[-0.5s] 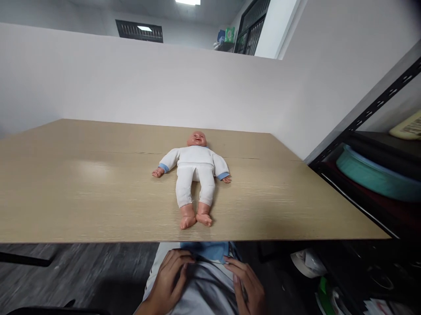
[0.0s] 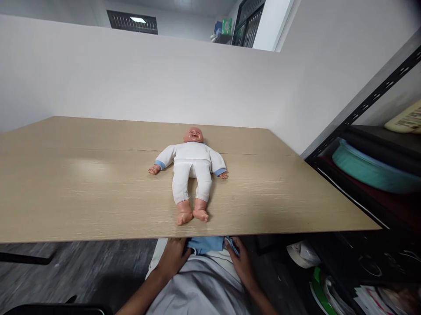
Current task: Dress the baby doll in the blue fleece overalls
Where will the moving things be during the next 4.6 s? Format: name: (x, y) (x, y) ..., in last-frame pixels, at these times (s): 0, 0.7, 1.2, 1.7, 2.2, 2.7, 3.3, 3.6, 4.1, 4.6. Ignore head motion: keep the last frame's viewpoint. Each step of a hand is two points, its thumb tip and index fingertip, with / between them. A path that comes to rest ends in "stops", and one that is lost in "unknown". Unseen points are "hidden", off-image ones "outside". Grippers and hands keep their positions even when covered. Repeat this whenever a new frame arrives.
blue fleece overalls: (207, 244) (206, 248) (188, 186) (191, 166) (201, 161) (198, 151) (198, 154) (199, 156) (200, 150) (188, 165)
left hand: (190, 250)/(193, 239) (227, 237)/(222, 205) (187, 154)/(184, 153) (200, 142)/(195, 133) (192, 149)/(184, 148) unknown
right hand: (227, 242)/(226, 241) (221, 226)/(221, 213) (225, 157)/(222, 165) (212, 170)/(204, 163) (208, 142)/(198, 133) (213, 173)/(197, 156) (215, 174)/(198, 165) (210, 162)/(198, 159) (210, 149)/(213, 161) (199, 188)/(192, 168)

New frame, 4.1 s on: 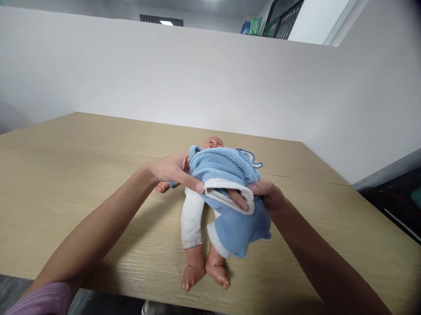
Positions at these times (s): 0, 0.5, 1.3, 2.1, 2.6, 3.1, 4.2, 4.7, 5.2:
blue fleece overalls: (229, 192) (221, 240) (212, 274) (207, 274) (203, 274) (203, 247) (211, 230) (219, 233) (224, 229)
left hand: (207, 200)/(202, 191) (209, 270)/(212, 230) (185, 271)/(185, 258) (184, 273)/(184, 264) (182, 279)/(184, 265) (182, 249)/(182, 226) (189, 215)/(192, 195) (227, 217)/(235, 192) (220, 230)/(224, 224)
right hand: (247, 193)/(246, 208) (220, 251)/(210, 208) unknown

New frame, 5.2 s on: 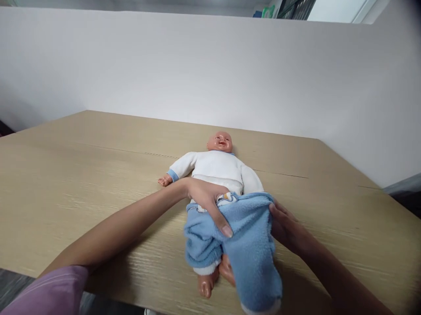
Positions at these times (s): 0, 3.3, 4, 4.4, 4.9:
blue fleece overalls: (234, 236) (237, 273) (240, 255) (232, 243) (223, 231)
left hand: (229, 238)/(233, 231) (231, 277)/(239, 236) (234, 274)/(242, 228) (224, 255)/(234, 240) (203, 223)/(206, 211)
right hand: (266, 205)/(246, 199) (250, 302)/(253, 293) (250, 270)/(253, 254) (251, 249)/(247, 238) (255, 240)/(253, 228)

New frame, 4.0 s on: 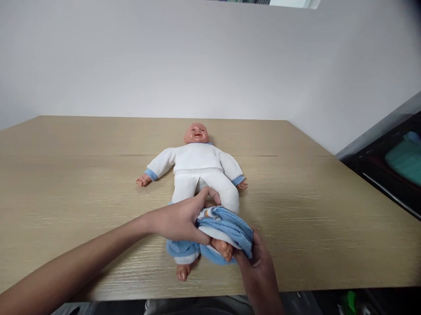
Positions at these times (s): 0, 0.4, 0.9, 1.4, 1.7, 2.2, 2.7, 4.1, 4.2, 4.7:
blue fleece overalls: (220, 232) (213, 223) (202, 215) (201, 210) (201, 209) (200, 193) (200, 197) stops
left hand: (213, 247)/(219, 208) (206, 235)/(212, 220) (184, 212)/(185, 200) (179, 197)/(178, 192) (176, 181)/(177, 183) (184, 159)/(185, 162) (177, 164)/(179, 164) (175, 173)/(177, 174) (174, 173)/(176, 174) (171, 169)/(168, 172)
right hand: (231, 242)/(233, 229) (230, 224)/(227, 216) (230, 216)/(229, 206) (221, 182)/(215, 177) (219, 181)/(215, 181) (216, 163)/(217, 164) (219, 166)/(212, 163) (219, 175)/(214, 172) (220, 176)/(214, 171) (224, 169)/(221, 170)

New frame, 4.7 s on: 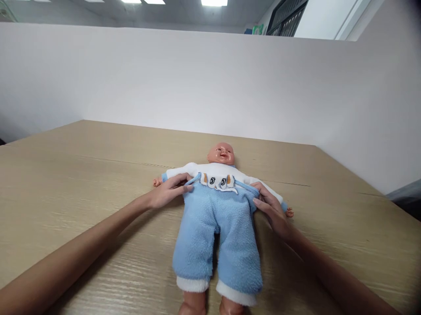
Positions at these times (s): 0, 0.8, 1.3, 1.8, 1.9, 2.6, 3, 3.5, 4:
blue fleece overalls: (218, 226) (220, 222) (219, 215) (220, 215) (220, 217) (218, 221) (219, 221) (219, 217) (217, 214)
left hand: (193, 187)/(189, 190) (190, 196)/(196, 190) (193, 187)/(195, 187) (193, 188)/(192, 184) (192, 188)/(192, 184) (193, 174)/(191, 181) (189, 173)/(189, 174) (188, 173)/(188, 172) (191, 179)/(192, 177)
right hand: (252, 197)/(248, 196) (248, 206)/(241, 198) (251, 195)/(239, 198) (249, 194)/(242, 197) (250, 195)/(245, 198) (246, 198)/(246, 199) (251, 191)/(244, 184) (217, 156)/(218, 163) (182, 174)/(178, 175)

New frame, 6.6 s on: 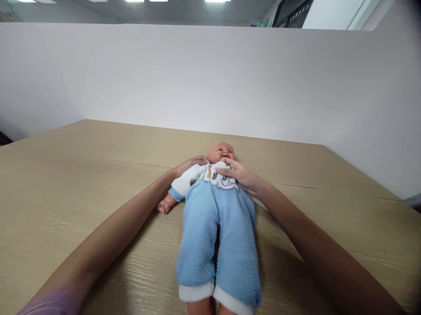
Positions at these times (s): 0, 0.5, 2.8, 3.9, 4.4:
right hand: (214, 171)/(216, 168) (236, 181)/(242, 182) (253, 175)/(250, 181) unknown

